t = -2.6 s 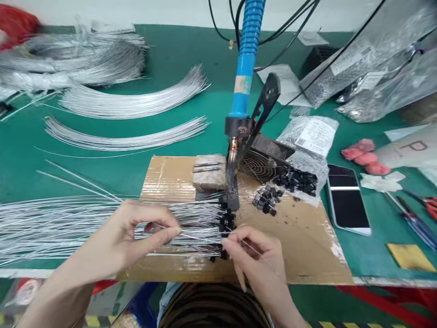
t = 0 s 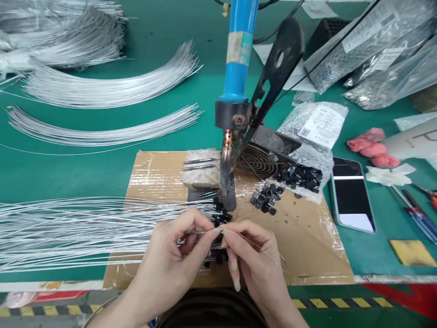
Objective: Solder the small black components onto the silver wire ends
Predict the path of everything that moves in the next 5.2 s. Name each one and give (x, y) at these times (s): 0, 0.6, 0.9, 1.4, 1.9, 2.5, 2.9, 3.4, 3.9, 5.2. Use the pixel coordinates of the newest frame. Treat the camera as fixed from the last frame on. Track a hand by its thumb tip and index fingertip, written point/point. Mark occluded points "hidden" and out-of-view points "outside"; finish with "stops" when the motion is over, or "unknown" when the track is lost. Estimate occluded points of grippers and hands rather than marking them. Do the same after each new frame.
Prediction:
thin solder wire: (263, 251) (265, 250) (265, 248) (265, 250) (265, 250) (263, 250) (263, 250) (267, 247) (266, 246) (307, 251)
left hand: (214, 229)/(211, 244) (216, 229)/(214, 244) (215, 228)/(214, 243) (215, 226)/(215, 241) (215, 226)/(216, 238) (213, 226)/(215, 236) (215, 226)/(217, 237) (214, 229)/(217, 241) (214, 227)/(216, 238) (213, 221)/(214, 228)
right hand: (226, 231)/(219, 233) (229, 228)/(221, 237) (229, 226)/(221, 235) (231, 226)/(224, 241) (231, 224)/(224, 239) (226, 226)/(220, 227) (230, 229)/(223, 229) (229, 226)/(227, 238) (233, 225)/(226, 231) (283, 212)/(281, 210)

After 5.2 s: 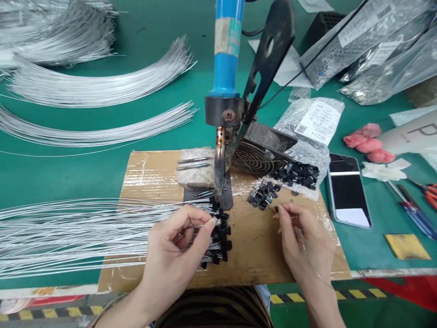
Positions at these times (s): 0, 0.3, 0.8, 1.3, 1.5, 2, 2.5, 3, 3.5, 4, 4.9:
pair of silver wires: (122, 237) (122, 236) (123, 235) (125, 234) (125, 234) (126, 228) (127, 223) (126, 223) (125, 223) stops
thin solder wire: (304, 249) (293, 241) (264, 251) (262, 250) (260, 251) (250, 228) (259, 249) (258, 246) (258, 246) (258, 246) (254, 252)
small black component: (277, 210) (257, 217) (220, 223) (220, 223) (220, 221) (217, 212) (217, 205) stops
left hand: (208, 222)/(210, 229) (207, 220)/(208, 228) (214, 225)/(214, 237) (214, 223)/(214, 235) (215, 220)/(216, 230) (211, 210)/(212, 220) (213, 204)/(214, 211) (212, 201)/(212, 208) stops
right hand: (280, 209)/(278, 208) (261, 212)/(256, 211) (225, 222)/(221, 220) (225, 224)/(221, 222) (231, 222)/(223, 215) (253, 220)/(250, 238) (233, 221)/(238, 235) (233, 218)/(238, 231) (232, 219)/(237, 232) (232, 219)/(237, 233) (228, 224)/(232, 233)

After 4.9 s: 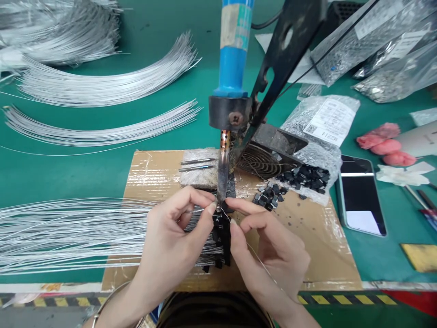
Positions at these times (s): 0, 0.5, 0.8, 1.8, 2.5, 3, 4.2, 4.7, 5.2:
right hand: (232, 229)/(236, 240) (232, 230)/(235, 239) (232, 230)/(234, 238) (231, 229)/(234, 237) (231, 227)/(232, 236) (231, 227)/(232, 235) (231, 227)/(231, 235) (231, 225)/(230, 234) (229, 225)/(228, 231)

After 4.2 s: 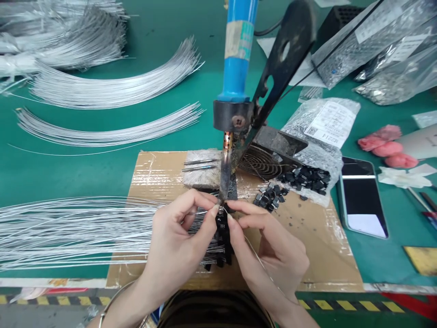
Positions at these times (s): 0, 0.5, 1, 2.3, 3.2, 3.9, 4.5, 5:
thin solder wire: (257, 255) (256, 256) (255, 254) (337, 228) (322, 223) (297, 242) (268, 265) (264, 261)
pair of silver wires: hidden hidden hidden hidden (116, 147) (90, 143) (104, 213) (96, 224)
left hand: (217, 208)/(218, 216) (215, 208)/(218, 217) (214, 208)/(217, 216) (159, 157)/(161, 158) (169, 133)/(164, 123) (134, 135)/(131, 139) (170, 227)/(162, 239) (176, 232)/(169, 248)
right hand: (232, 226)/(233, 233) (233, 224)/(232, 232) (231, 223)/(230, 229) (358, 219)/(314, 214) (333, 210)/(304, 213) unknown

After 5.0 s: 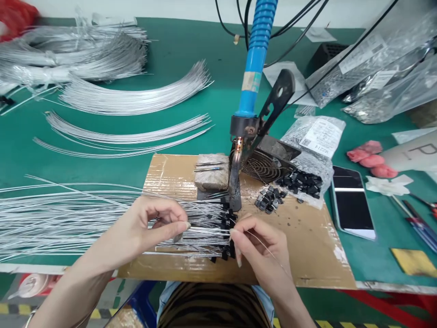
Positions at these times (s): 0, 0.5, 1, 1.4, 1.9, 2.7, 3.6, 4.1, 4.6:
thin solder wire: (265, 247) (263, 250) (270, 231) (267, 247) (268, 247) (269, 244) (267, 246) stops
pair of silver wires: (126, 208) (129, 207) (137, 207) (147, 215) (146, 219) (147, 221) stops
left hand: (189, 221)/(182, 235) (225, 236)/(226, 242) (221, 221)/(218, 233) (223, 224)/(221, 233) (223, 228)/(220, 238) (221, 226)/(221, 241) (221, 222)/(221, 232) stops
right hand: (231, 230)/(235, 245) (237, 238)/(236, 250) (271, 216)/(253, 223) (236, 226)/(226, 225) (234, 229)/(230, 231) (237, 227)/(231, 231) (234, 227)/(229, 227) (235, 227)/(231, 228) (236, 229)/(233, 230)

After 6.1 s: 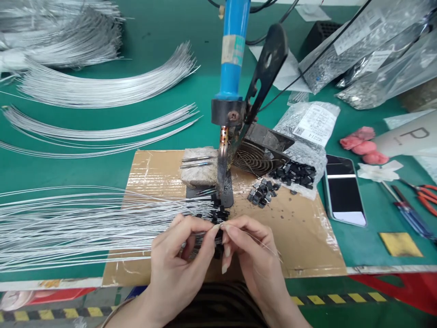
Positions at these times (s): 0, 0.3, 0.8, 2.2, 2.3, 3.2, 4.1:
thin solder wire: (262, 243) (260, 246) (268, 247) (303, 240) (305, 241) (271, 243) (260, 257)
small black component: hidden hidden hidden (268, 198) (272, 196) (225, 226) (222, 218)
left hand: (210, 228)/(214, 237) (210, 229)/(213, 236) (212, 230)/(212, 242) (211, 224)/(214, 231) (211, 224)/(214, 231) (218, 227)/(221, 235) (217, 217)/(218, 226)
right hand: (228, 226)/(225, 231) (228, 229)/(223, 230) (236, 226)/(231, 230) (272, 200)/(270, 200) (276, 201)/(276, 200) (230, 223)/(225, 220) (247, 228)/(240, 207)

